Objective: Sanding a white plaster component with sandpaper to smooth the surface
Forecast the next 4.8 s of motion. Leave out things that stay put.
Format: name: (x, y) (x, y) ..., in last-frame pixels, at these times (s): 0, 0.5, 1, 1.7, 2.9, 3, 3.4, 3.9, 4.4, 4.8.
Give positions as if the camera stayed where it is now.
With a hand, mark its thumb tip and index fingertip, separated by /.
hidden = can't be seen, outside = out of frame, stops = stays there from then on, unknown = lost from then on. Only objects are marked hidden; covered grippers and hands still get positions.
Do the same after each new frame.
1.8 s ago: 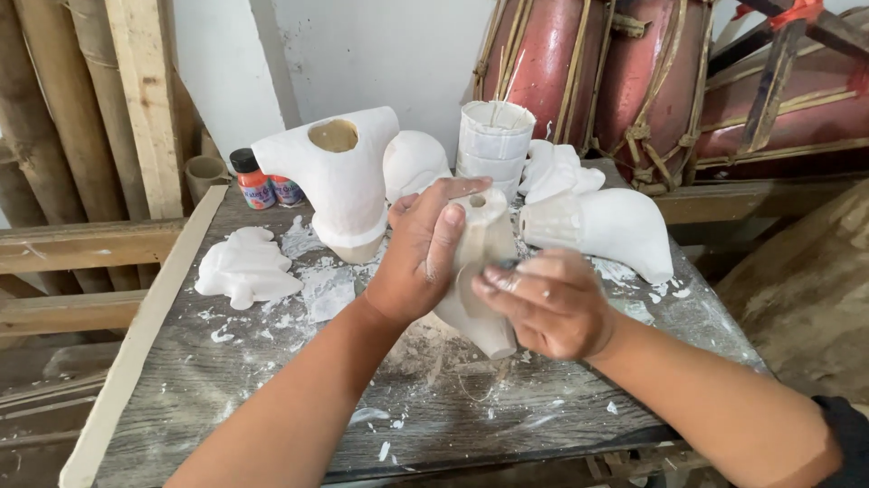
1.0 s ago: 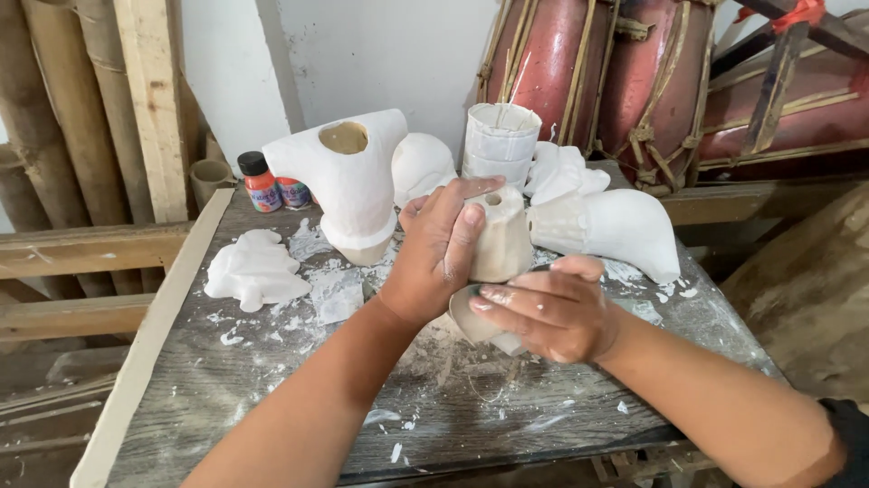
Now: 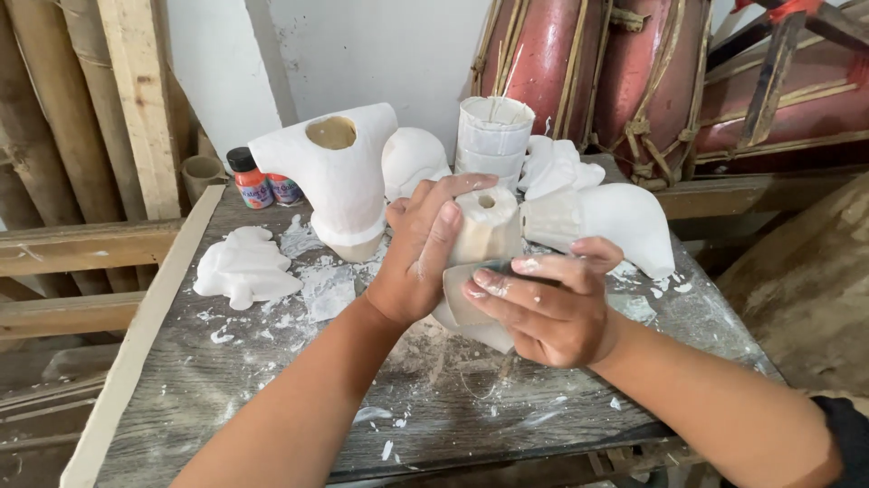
small sheet of sandpaper: (472, 291) (492, 271) (489, 262) (514, 224) (528, 219) (540, 197) (547, 206) (542, 205) (527, 204) (532, 195)
cream faceted puppet torso piece: (483, 258) (483, 260) (482, 275) (478, 273) (482, 259) stops
left hand: (449, 207)/(494, 174) (452, 204)/(494, 175) (449, 206)/(493, 181) (447, 209)/(489, 182) (526, 275)/(489, 190) (525, 275)/(488, 192) (513, 271)/(482, 192) stops
right hand: (495, 310)/(475, 302) (519, 296)/(493, 292) (502, 277)/(490, 285) (522, 251)/(505, 242) (550, 241)/(519, 230) (550, 213)/(526, 206) (553, 218)/(525, 218) (549, 212)/(526, 215) (549, 208)/(511, 208) (554, 206)/(518, 200)

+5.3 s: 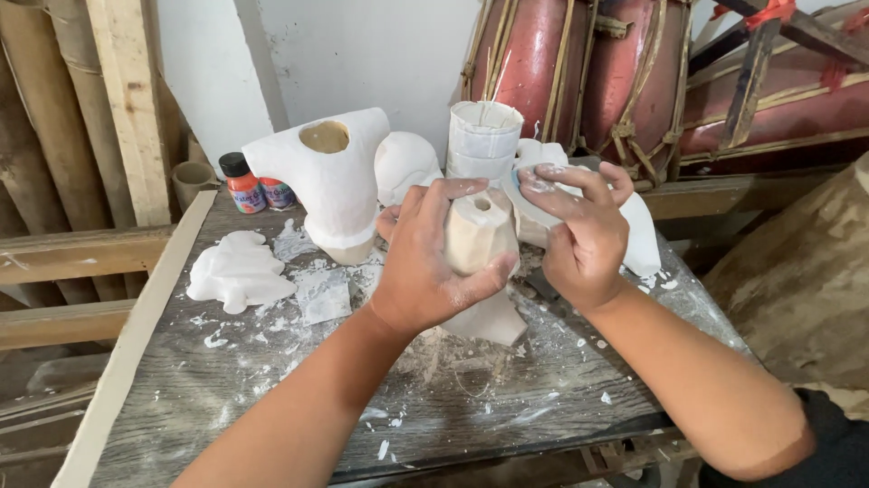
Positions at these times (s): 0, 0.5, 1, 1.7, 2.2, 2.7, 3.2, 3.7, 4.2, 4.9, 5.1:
small sheet of sandpaper: (535, 198) (520, 211) (517, 189) (540, 198) (534, 200) (532, 202) (530, 225) (517, 225) (527, 217) (508, 216) (508, 211)
left hand: (510, 265)/(476, 193) (509, 266)/(475, 191) (510, 265)/(475, 194) (510, 267)/(475, 192) (511, 267)/(479, 193) (512, 267)/(477, 193) (512, 269)/(479, 195) (502, 267)/(457, 166) (519, 274)/(457, 161) (515, 265)/(463, 196) (515, 264)/(461, 200)
right hand: (557, 207)/(522, 193) (540, 214)/(506, 210) (537, 208)/(511, 190) (555, 190)/(559, 235) (542, 189)/(552, 240) (543, 192)/(548, 237) (555, 244)/(525, 228) (540, 233)/(507, 242) (560, 233)/(521, 229) (531, 231)/(515, 231) (526, 220)/(508, 216)

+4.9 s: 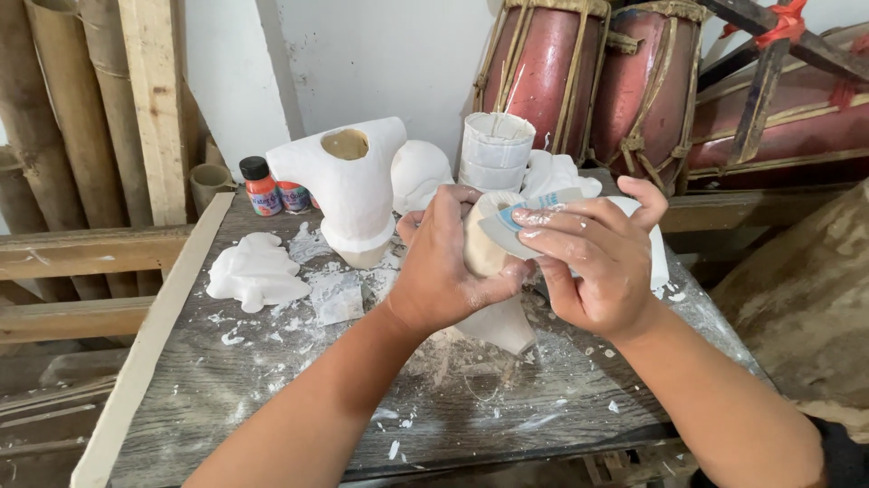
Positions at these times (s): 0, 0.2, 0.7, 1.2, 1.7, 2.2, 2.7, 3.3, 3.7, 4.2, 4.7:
small sheet of sandpaper: (520, 225) (521, 220) (485, 204) (514, 196) (510, 203) (513, 201) (516, 199) (525, 194) (518, 205) (520, 202) (523, 188)
right hand: (543, 240)/(527, 240) (538, 230)/(521, 226) (528, 200)/(502, 213) (520, 212)/(507, 220) (501, 236)/(505, 243) (505, 225)/(504, 244) (507, 222)/(515, 234) (531, 202)/(525, 228) (523, 220)/(510, 246) (527, 215)/(518, 241) (546, 196)/(524, 208)

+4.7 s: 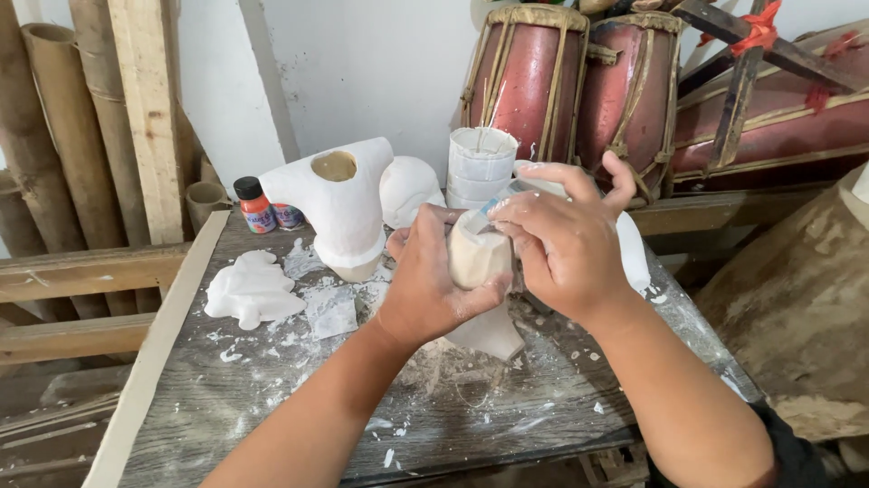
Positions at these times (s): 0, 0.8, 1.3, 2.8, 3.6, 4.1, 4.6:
small sheet of sandpaper: (500, 207) (492, 227) (526, 201) (493, 228) (512, 231) (483, 223) (512, 198)
right hand: (521, 214)/(501, 226) (503, 241)/(487, 262) (543, 182)/(528, 206) (493, 238)/(479, 214) (515, 236)/(505, 229) (488, 243)/(481, 246) (503, 203)/(510, 234)

